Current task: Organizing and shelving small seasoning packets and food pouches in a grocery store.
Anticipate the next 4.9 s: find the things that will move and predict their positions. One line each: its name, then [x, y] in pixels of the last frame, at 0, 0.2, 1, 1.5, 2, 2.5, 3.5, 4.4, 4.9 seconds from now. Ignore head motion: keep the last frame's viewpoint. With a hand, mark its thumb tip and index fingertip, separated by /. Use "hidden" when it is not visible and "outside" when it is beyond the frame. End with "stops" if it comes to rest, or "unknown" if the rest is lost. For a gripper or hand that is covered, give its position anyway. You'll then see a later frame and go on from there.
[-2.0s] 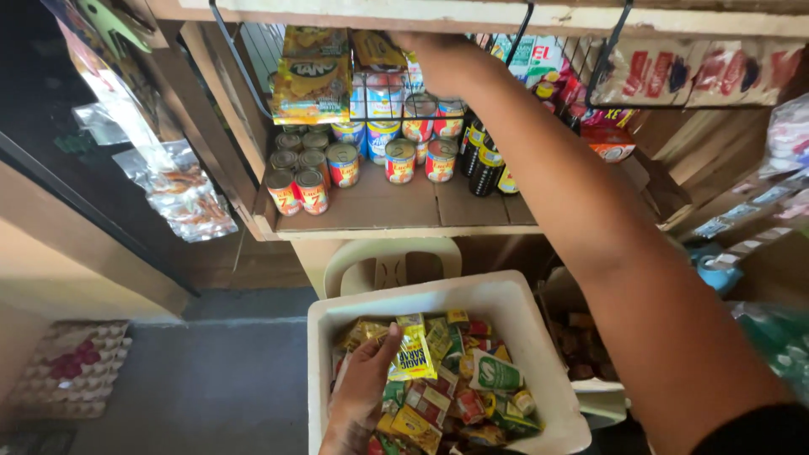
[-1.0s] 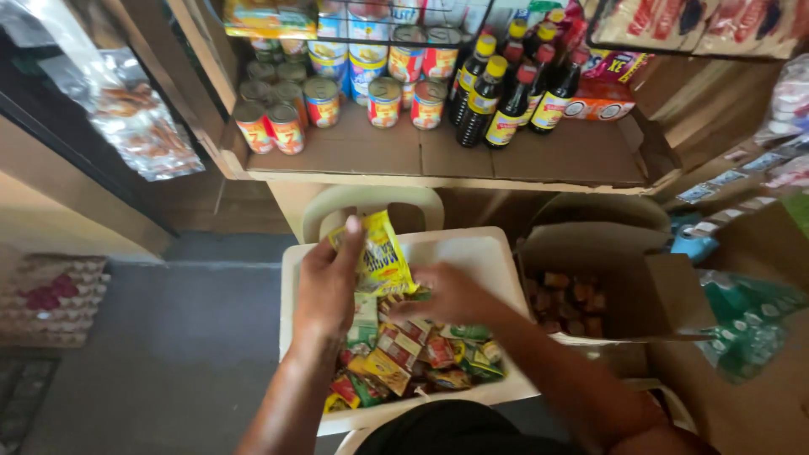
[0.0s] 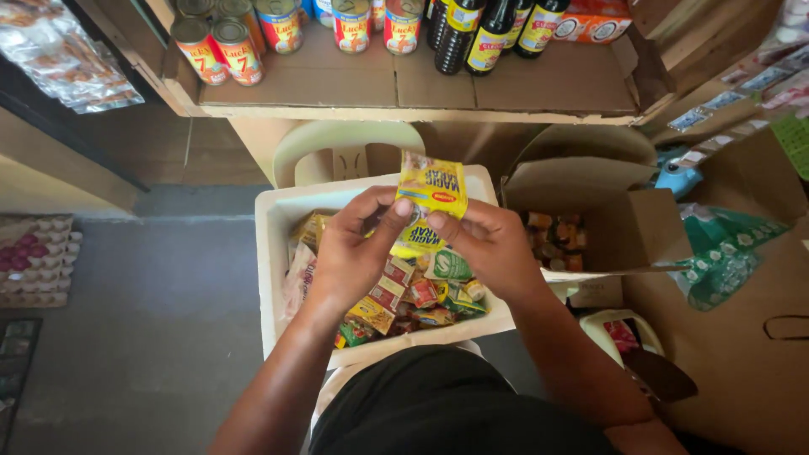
long yellow Magic Sarap sachet strip: [429, 202] [436, 214] [407, 298] [423, 294] [415, 285] [389, 277] [496, 249] [474, 237] [501, 237]
left hand: [407, 207]/[413, 199] [421, 221]/[421, 198] [435, 266]/[434, 257] [437, 271]/[438, 268] [432, 278]/[420, 253] [400, 291]/[399, 248] [443, 256]/[448, 235] [490, 210]/[485, 209] [499, 225]/[481, 213]
right hand: [438, 221]/[426, 205] [456, 204]/[447, 191] [448, 291]/[441, 272] [437, 282]/[440, 274] [445, 304]/[435, 263] [471, 271]/[472, 250] [552, 225]/[549, 218] [502, 227]/[496, 225] [518, 216]/[491, 184]

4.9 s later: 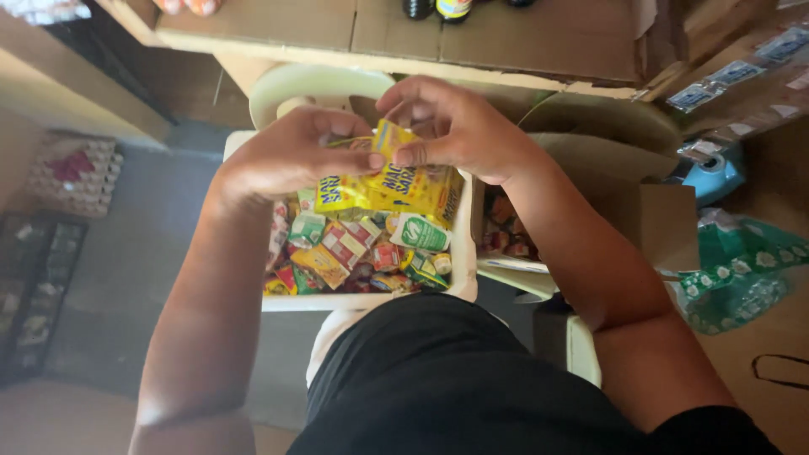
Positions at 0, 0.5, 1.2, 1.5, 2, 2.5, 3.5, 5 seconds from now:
long yellow Magic Sarap sachet strip: [386, 181] [377, 170] [331, 188] [304, 192] [278, 183] [236, 170] [255, 168] [215, 148]
short yellow Magic Sarap sachet strip: hidden hidden hidden hidden hidden [390, 127] [296, 77] outside
left hand: [377, 166]/[375, 153] [343, 155]/[346, 149] [321, 169]/[318, 164] [285, 168]/[302, 162] [273, 195]/[289, 163] [259, 190]/[265, 162] [277, 93]/[290, 94] [188, 37]/[202, 24]
right hand: [397, 157]/[379, 119] [419, 184]/[394, 157] [347, 185]/[343, 166] [328, 185]/[332, 177] [318, 185]/[319, 166] [371, 133]/[376, 115] [311, 64]/[313, 20] outside

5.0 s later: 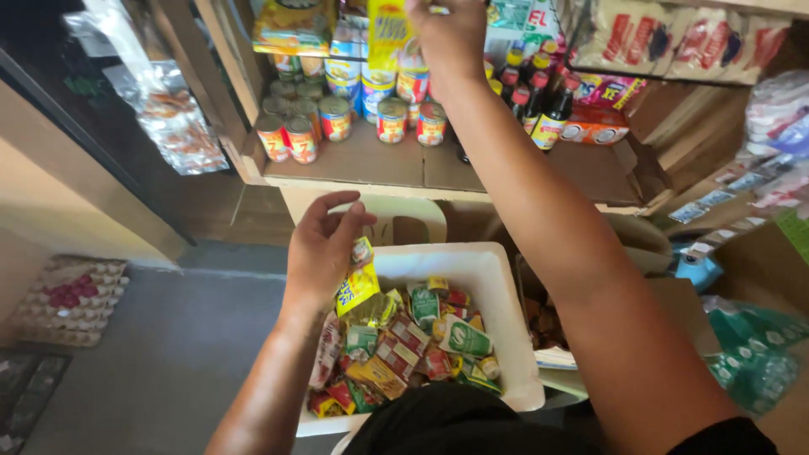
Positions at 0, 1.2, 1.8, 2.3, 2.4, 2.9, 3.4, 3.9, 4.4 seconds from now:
long yellow Magic Sarap sachet strip: [358, 286] [359, 299] [359, 304] [357, 297] [352, 289] [475, 284] [502, 320] [476, 321] [472, 328]
short yellow Magic Sarap sachet strip: [391, 30] [406, 14] outside hidden hidden hidden hidden hidden hidden
left hand: [359, 207]/[358, 196] [371, 228]/[376, 225] [372, 235]/[379, 236] [356, 224]/[370, 228] [331, 213]/[349, 212] [451, 272]/[452, 262] [513, 304]/[504, 299] [478, 306]/[467, 295] [478, 315]/[465, 306]
right hand: [407, 5]/outside outside [417, 4]/outside [375, 26]/[385, 21] [368, 74]/[374, 51] [497, 249]/[487, 237] [544, 303]/[523, 259] [489, 315]/[495, 305] [479, 320]/[485, 312]

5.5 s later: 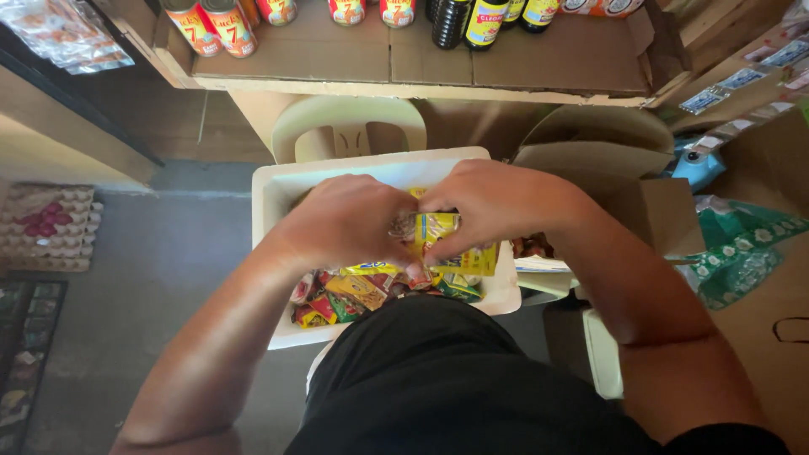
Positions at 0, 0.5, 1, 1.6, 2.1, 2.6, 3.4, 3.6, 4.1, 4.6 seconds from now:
long yellow Magic Sarap sachet strip: [426, 244] [419, 241] [418, 242] [365, 254] [332, 213] [304, 224] [316, 234] [324, 237] [330, 233] [321, 220]
short yellow Magic Sarap sachet strip: hidden hidden hidden [429, 148] [363, 22] outside outside outside outside outside
left hand: [417, 281]/[404, 232] [415, 255]/[388, 241] [411, 255]/[395, 243] [422, 203]/[422, 185] [339, 129]/[347, 126] [293, 136]/[316, 139] [306, 148]/[327, 154] [322, 162]/[338, 166] [336, 165]/[348, 170] [282, 141]/[304, 144]
right hand: [435, 262]/[435, 223] [431, 251]/[431, 234] [435, 251]/[429, 236] [428, 115]/[419, 116] [382, 4]/outside unknown

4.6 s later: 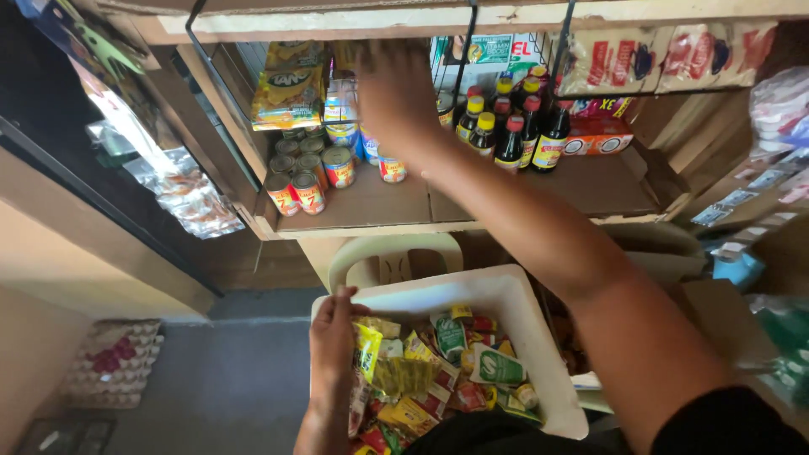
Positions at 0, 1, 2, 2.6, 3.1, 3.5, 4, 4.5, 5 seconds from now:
long yellow Magic Sarap sachet strip: [379, 363] [484, 265] [470, 307] [463, 290] [472, 292] [454, 312] [451, 297] [447, 337] [453, 315]
left hand: [348, 295]/[363, 295] [467, 333]/[463, 304] [474, 297]/[470, 278] [445, 256]/[432, 255] [461, 355]/[454, 338] [409, 311]/[421, 292] [451, 327]/[425, 284] [431, 324]/[394, 301] [446, 334]/[446, 321]
right hand: [354, 99]/[365, 50] [527, 176]/[529, 166] [474, 270]/[455, 269] [457, 324]/[451, 299] [475, 269]/[461, 267] [454, 307]/[439, 301] [444, 310]/[452, 291] [464, 313]/[447, 323] [465, 299]/[456, 288]

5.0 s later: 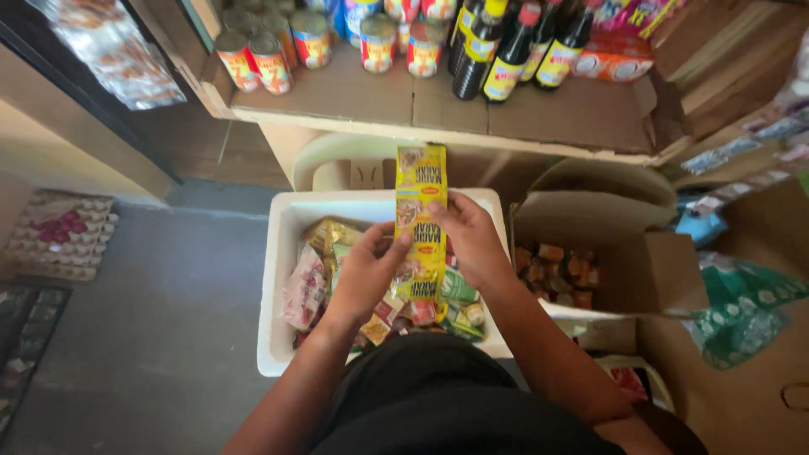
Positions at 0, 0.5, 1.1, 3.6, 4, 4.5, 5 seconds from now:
long yellow Magic Sarap sachet strip: [420, 221] outside outside hidden hidden hidden hidden
green and red tomato sauce pouch: [340, 260] [340, 260] [340, 260] [340, 260] [340, 260] [343, 251] [421, 237]
left hand: [409, 238]/[412, 227] [377, 41]/[356, 5] outside unknown
right hand: [436, 206]/[429, 194] outside outside [385, 170]/[382, 160] [348, 311]/[342, 301] [391, 275]/[379, 265] [448, 272]/[444, 244]

